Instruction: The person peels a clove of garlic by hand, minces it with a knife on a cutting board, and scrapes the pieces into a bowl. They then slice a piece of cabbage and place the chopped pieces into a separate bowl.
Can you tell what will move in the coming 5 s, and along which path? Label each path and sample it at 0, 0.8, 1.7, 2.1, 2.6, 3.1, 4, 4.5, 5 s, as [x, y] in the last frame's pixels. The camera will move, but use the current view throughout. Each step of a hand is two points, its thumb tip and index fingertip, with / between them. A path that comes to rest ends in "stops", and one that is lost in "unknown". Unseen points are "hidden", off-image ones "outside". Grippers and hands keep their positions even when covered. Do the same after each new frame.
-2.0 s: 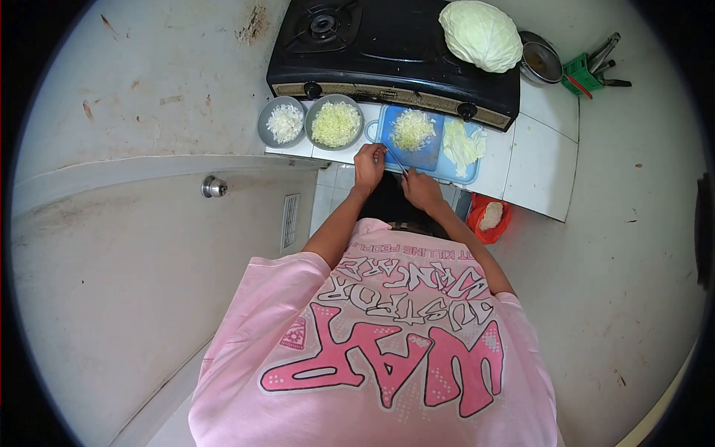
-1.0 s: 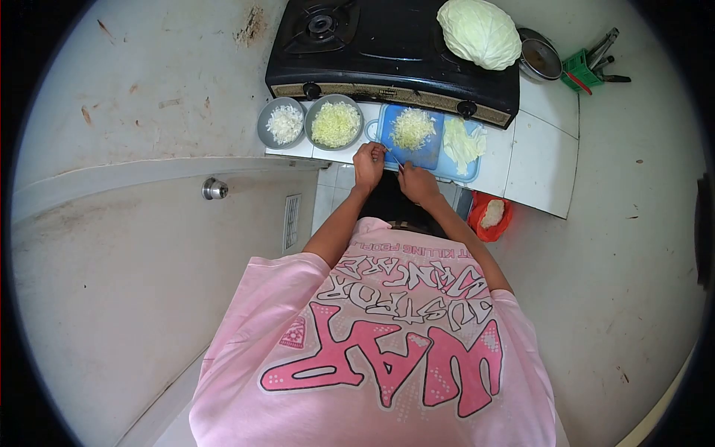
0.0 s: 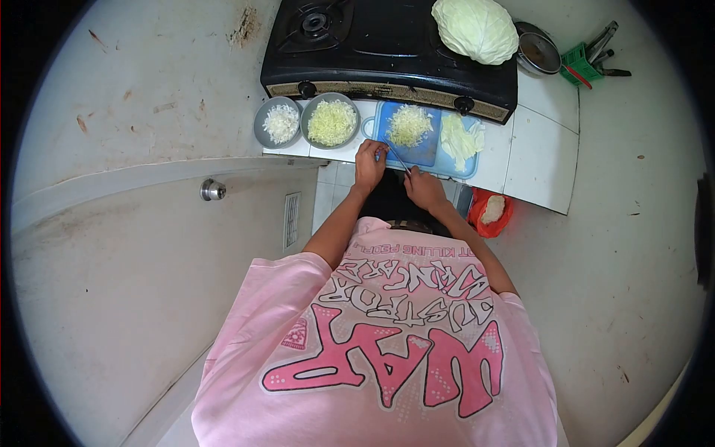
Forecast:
red-handled kitchen knife: [404, 165] [403, 166] [401, 164] [396, 159] [400, 165] [401, 165] [409, 142] [430, 135] [479, 159]
left hand: [384, 150]/[386, 148] [383, 150]/[385, 148] [384, 150]/[385, 148] [383, 150]/[385, 148] [383, 151]/[385, 148] [383, 150]/[384, 149] [382, 147]/[380, 132] [388, 143]/[411, 118] [418, 137]/[429, 121]
right hand: [405, 176]/[415, 176] [403, 177]/[412, 176] [400, 175]/[410, 175] [396, 171]/[407, 170] [401, 176]/[410, 175] [402, 175]/[412, 174] [414, 153]/[422, 148] [440, 149]/[446, 144] [478, 172]/[483, 178]

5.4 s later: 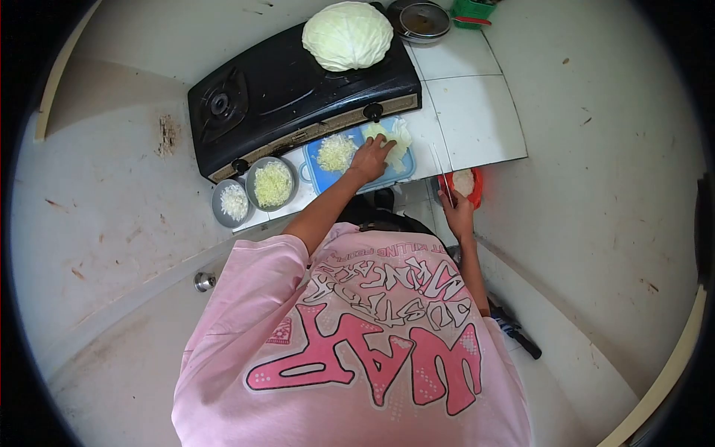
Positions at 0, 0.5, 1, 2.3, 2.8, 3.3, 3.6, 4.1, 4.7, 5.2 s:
red-handled kitchen knife: [442, 175] [435, 177] [403, 163] [355, 152] [354, 168] [372, 160] [371, 146] [375, 143] [395, 168] [399, 166]
large cabbage leaf: [388, 143] [383, 142] [363, 151] [318, 187] [324, 192] [337, 184] [361, 176] [370, 179] [383, 145] [383, 142]
left hand: [383, 161]/[394, 143] [374, 146]/[375, 140] [350, 151]/[358, 143] [292, 174]/[300, 160] [309, 184]/[332, 189] [322, 169]/[329, 166] [352, 170]/[353, 158] [361, 178]/[354, 167] [374, 155]/[354, 145] [391, 184]/[395, 159]
right hand: [441, 193]/[446, 197] [433, 190]/[438, 193] [405, 177]/[416, 178] [343, 173]/[350, 161] [328, 203]/[344, 182] [346, 190]/[363, 175] [374, 182]/[385, 162] [388, 182]/[389, 162] [407, 159]/[412, 144] [402, 176]/[407, 163]

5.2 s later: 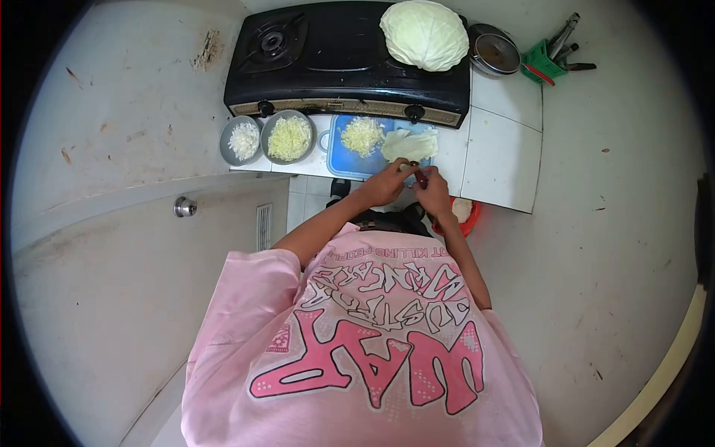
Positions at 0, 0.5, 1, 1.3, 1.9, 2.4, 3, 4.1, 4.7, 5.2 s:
red-handled kitchen knife: [417, 172] [427, 180] [382, 149] [373, 153] [374, 158] [369, 155] [293, 144] [294, 146] [290, 157] [291, 154]
pile of chopped cabbage: [362, 135] [362, 135] [362, 135] [363, 133] [365, 134] [359, 135] [278, 134] stops
left hand: [403, 186]/[418, 165] [373, 151]/[375, 148] [339, 125]/[347, 118] [351, 130]/[357, 120] [349, 132]/[362, 121] [342, 135]/[354, 125] [254, 135]/[269, 124] [240, 136]/[263, 129] stops
right hand: [415, 183]/[425, 172] [441, 202]/[444, 202] [379, 169]/[383, 170] [367, 174]/[374, 172] [368, 177]/[373, 174] [364, 179]/[369, 174] [295, 165]/[300, 161] [301, 163]/[307, 156] stops

